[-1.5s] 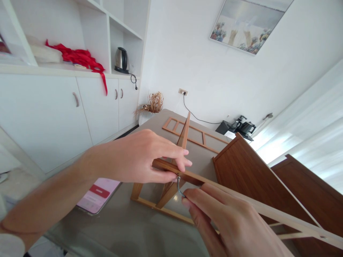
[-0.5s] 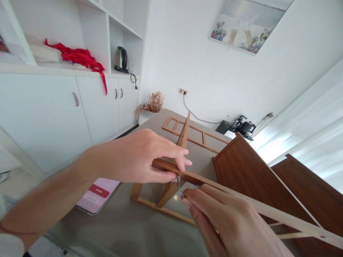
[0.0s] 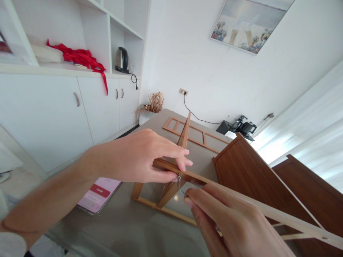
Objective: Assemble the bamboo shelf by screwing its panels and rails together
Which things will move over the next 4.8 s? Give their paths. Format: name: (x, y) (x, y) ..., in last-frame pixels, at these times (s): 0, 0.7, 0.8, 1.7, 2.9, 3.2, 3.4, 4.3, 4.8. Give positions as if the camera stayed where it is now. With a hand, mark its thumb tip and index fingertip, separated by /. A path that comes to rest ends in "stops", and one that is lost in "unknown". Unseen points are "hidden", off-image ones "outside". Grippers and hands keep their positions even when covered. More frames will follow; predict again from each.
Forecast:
right hand: (196, 203)/(191, 211) (198, 203)/(194, 210) (197, 202)/(194, 209) (201, 201)/(196, 210) (192, 204)/(185, 204) (192, 204)/(190, 203) (194, 200)/(194, 210) (171, 204)/(169, 203) (168, 199)/(166, 200)

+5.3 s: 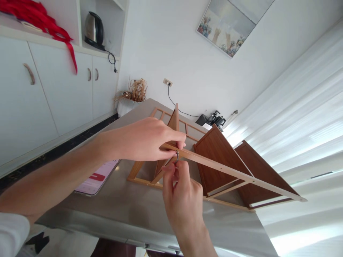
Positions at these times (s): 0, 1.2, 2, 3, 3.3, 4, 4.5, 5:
right hand: (170, 168)/(170, 173) (179, 170)/(177, 181) (178, 171)/(176, 183) (194, 172)/(187, 178) (190, 173)/(184, 178) (190, 175)/(181, 179) (205, 183)/(189, 173) (185, 175)/(179, 175)

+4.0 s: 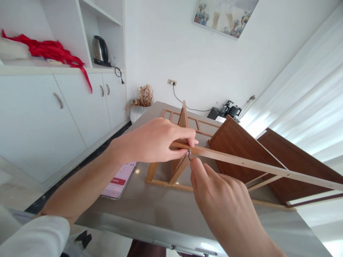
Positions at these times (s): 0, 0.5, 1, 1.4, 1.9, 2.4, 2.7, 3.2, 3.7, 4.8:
right hand: (206, 174)/(197, 179) (225, 182)/(205, 172) (201, 174)/(195, 175) (199, 172)/(197, 182) (188, 172)/(188, 180) (197, 171)/(195, 178) (202, 171)/(199, 180) (207, 170)/(203, 179) (227, 177)/(208, 172) (225, 174)/(205, 167)

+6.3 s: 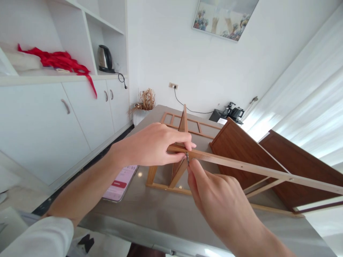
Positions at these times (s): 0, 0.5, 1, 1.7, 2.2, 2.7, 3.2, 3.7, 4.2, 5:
right hand: (196, 173)/(194, 184) (188, 176)/(187, 184) (193, 173)/(192, 184) (211, 181)/(198, 187) (217, 182)/(198, 176) (218, 179)/(202, 173) (189, 172)/(189, 177) (192, 176)/(193, 188) (199, 174)/(195, 181) (215, 180)/(199, 172)

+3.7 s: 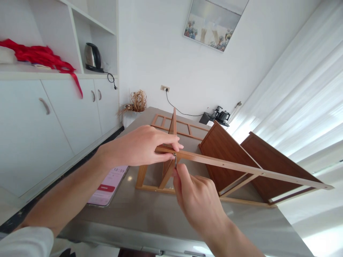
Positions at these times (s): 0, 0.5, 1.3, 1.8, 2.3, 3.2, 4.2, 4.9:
right hand: (178, 174)/(179, 185) (185, 172)/(181, 179) (199, 177)/(185, 171) (186, 173)/(181, 177) (180, 174)/(177, 183) (171, 170)/(168, 175) (177, 171)/(175, 178) (179, 173)/(178, 181)

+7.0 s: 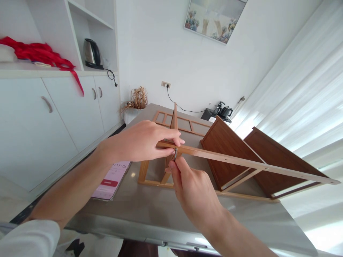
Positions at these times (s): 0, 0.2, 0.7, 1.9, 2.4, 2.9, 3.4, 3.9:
right hand: (175, 165)/(174, 173) (174, 166)/(174, 174) (178, 165)/(179, 173) (196, 171)/(188, 175) (184, 167)/(183, 172) (179, 167)/(178, 170) (185, 168)/(182, 171) (198, 170)/(188, 166)

